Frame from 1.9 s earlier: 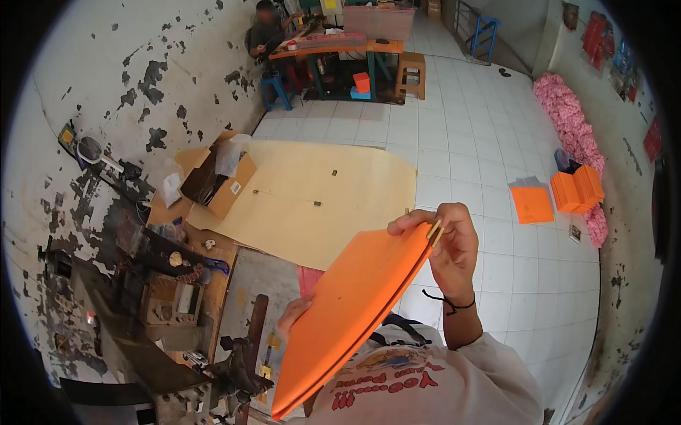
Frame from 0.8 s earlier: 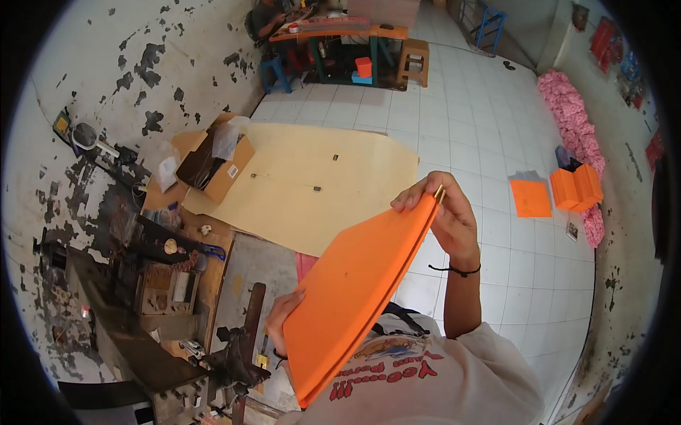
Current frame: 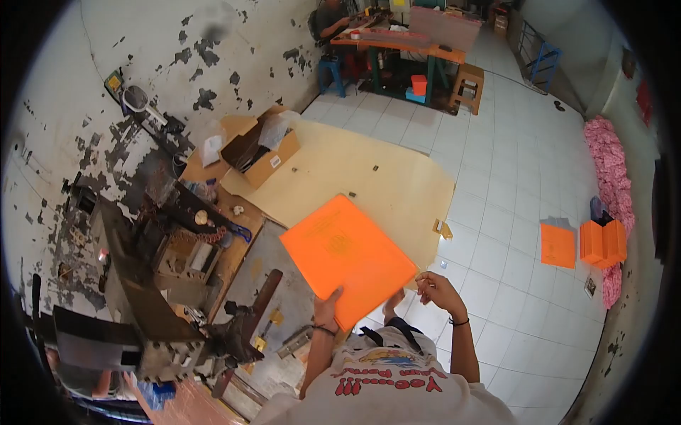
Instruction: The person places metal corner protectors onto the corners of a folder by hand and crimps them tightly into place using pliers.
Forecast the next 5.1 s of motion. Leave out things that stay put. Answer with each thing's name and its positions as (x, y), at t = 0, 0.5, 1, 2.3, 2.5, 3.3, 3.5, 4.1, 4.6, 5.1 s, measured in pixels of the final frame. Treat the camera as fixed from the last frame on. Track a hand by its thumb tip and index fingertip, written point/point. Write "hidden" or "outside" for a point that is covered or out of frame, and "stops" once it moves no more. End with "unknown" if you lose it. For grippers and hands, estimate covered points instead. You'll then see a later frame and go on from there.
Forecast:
left hand: (342, 288)/(335, 278) (336, 279)/(326, 271) (472, 363)/(473, 360) unknown
right hand: (418, 282)/(416, 283) (438, 327)/(435, 328) (438, 417)/(432, 415) outside outside outside unknown

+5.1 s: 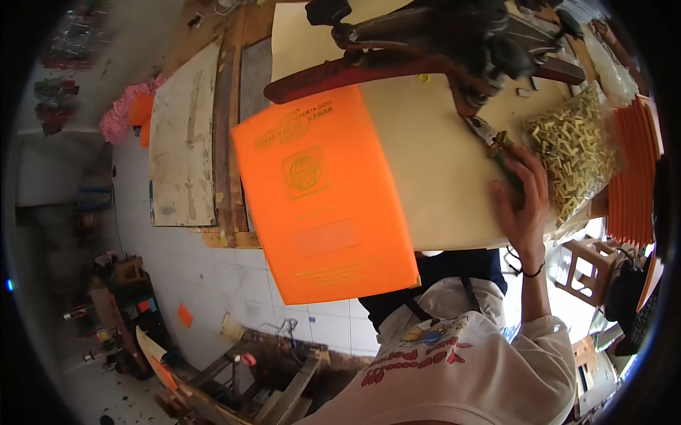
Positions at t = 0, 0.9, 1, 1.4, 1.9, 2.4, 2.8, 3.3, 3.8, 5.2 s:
orange folder with gold print: (321, 197) (321, 197) (321, 197) (321, 197) (320, 201) (321, 211) (320, 211) (323, 202) (323, 210) (314, 210)
green-handled pliers: (499, 146) (496, 148) (496, 148) (524, 205) (461, 270) (432, 286) (425, 291) (485, 259) (463, 290) (458, 305)
left hand: (368, 344)/(368, 342) (359, 328)/(363, 329) (368, 338)/(372, 340) (347, 324)/(351, 325) (369, 285)/(381, 270) (360, 296)/(370, 283) (355, 294)/(368, 282) (332, 295)/(340, 278) (353, 313)/(362, 303) (351, 332)/(353, 308)
right hand: (501, 184)/(511, 162) (497, 176)/(510, 159) (498, 175)/(512, 162) (527, 232)/(518, 216) (461, 290)/(448, 288) (420, 304)/(412, 296) (419, 305)/(410, 297) (477, 281)/(473, 274) (458, 309)/(449, 301) (458, 324)/(447, 314)

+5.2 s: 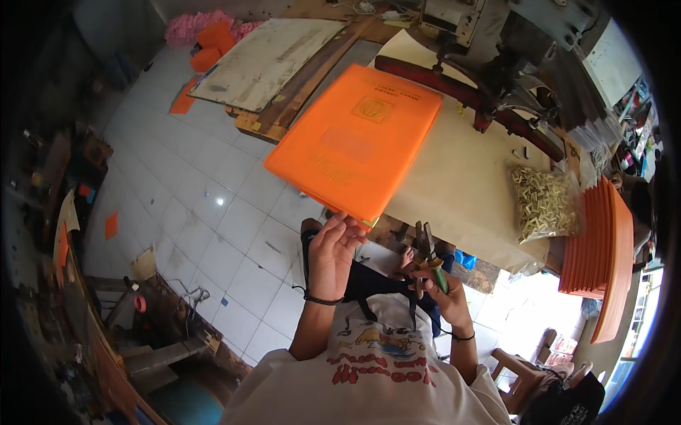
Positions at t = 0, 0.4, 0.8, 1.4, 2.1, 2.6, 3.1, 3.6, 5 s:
orange folder with gold print: (356, 136) (359, 140) (350, 147) (344, 155) (344, 154) (343, 155) (343, 154) (347, 153) (360, 140)
green-handled pliers: (430, 262) (428, 259) (428, 245) (428, 251) (427, 248) (429, 248) (428, 249) (430, 249) (416, 253)
left hand: (337, 227)/(347, 211) (360, 197)/(363, 190) (362, 204)/(364, 202) (365, 210)/(367, 210) (366, 210)/(368, 214) (366, 210)/(368, 214) (366, 210)/(368, 214) (366, 207)/(368, 208) (373, 215)/(369, 205)
right hand: (426, 280)/(414, 275) (430, 272)/(425, 274) (432, 269)/(419, 266) (443, 272)/(418, 256) (446, 268)/(418, 247) (440, 263)/(426, 253) (441, 262)/(425, 254) (438, 268)/(424, 255) (436, 274)/(414, 255)

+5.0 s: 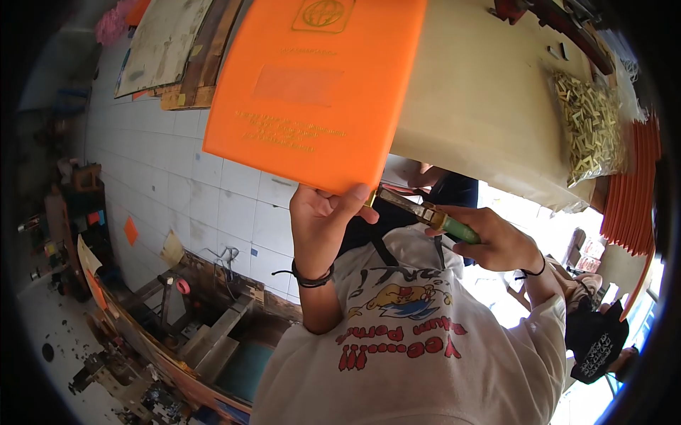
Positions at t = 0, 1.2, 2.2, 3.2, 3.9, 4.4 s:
orange folder with gold print: (311, 69) (298, 80) (298, 80) (299, 80) (298, 78) (307, 74)
green-handled pliers: (435, 218) (443, 209) (443, 210) (444, 206) (443, 206) (463, 216)
right hand: (464, 246)/(432, 223) (483, 231)/(456, 224) (482, 240)/(438, 188) (474, 230)/(453, 210) (474, 236)/(453, 212) (484, 246)/(462, 226)

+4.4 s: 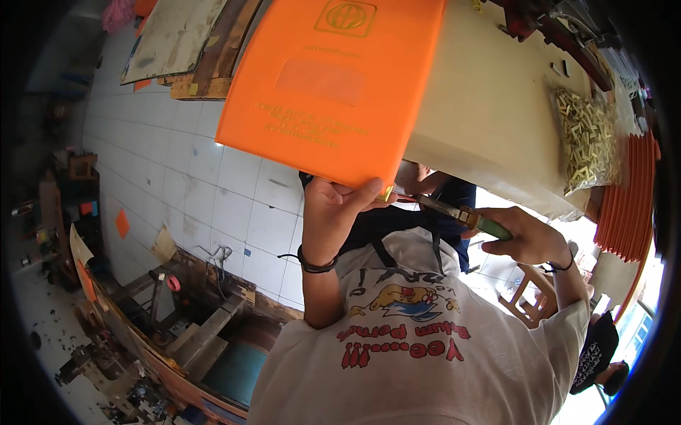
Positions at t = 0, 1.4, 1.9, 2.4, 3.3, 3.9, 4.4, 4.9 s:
orange folder with gold print: (330, 72) (412, 81) (414, 82) (415, 83) (409, 81) (403, 80) (403, 80) (414, 82)
green-handled pliers: (468, 218) (541, 115) (541, 115) (541, 115) (500, 201) (490, 209) (486, 205) (559, 134)
left hand: (371, 175)/(376, 166) (464, 188)/(472, 180) (468, 190)/(474, 182) (458, 190)/(473, 180) (458, 190)/(466, 174) (454, 185)/(461, 174) (453, 183)/(459, 172) (462, 180)/(477, 159)
right hand: (486, 247)/(465, 229) (491, 201)/(504, 179) (478, 200)/(489, 185) (542, 148)/(561, 126) (503, 221)/(483, 197) (496, 222)/(481, 197) (493, 216)/(477, 194) (555, 163)/(560, 148)

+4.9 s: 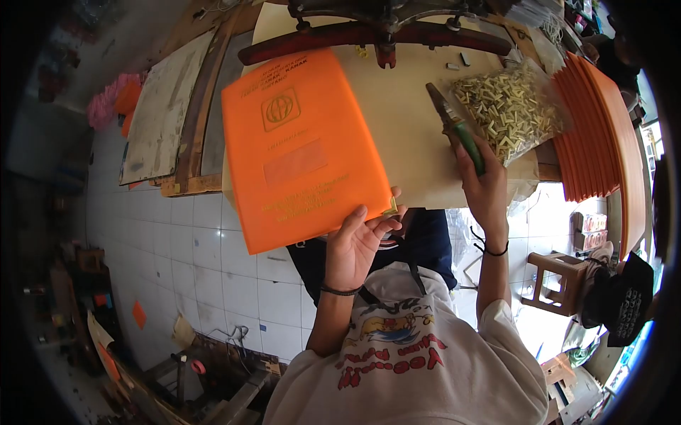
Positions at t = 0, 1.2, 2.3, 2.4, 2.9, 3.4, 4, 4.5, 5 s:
green-handled pliers: (452, 125) (445, 119) (493, 183) (489, 175) (456, 140) (448, 138) (451, 138) stops
left hand: (359, 205)/(375, 184) (368, 216)/(395, 173) (406, 143)/(385, 114) (404, 135)/(382, 110) (394, 132)/(387, 106) (392, 127)/(387, 102) (392, 132)/(392, 110) (393, 135)/(395, 117) (394, 134)/(395, 115)
right hand: (461, 152)/(464, 137) (448, 148)/(460, 140) (484, 214)/(472, 214) (484, 209)/(476, 211) (478, 166)/(465, 166) (487, 164)/(460, 156) (488, 162)/(464, 153) stops

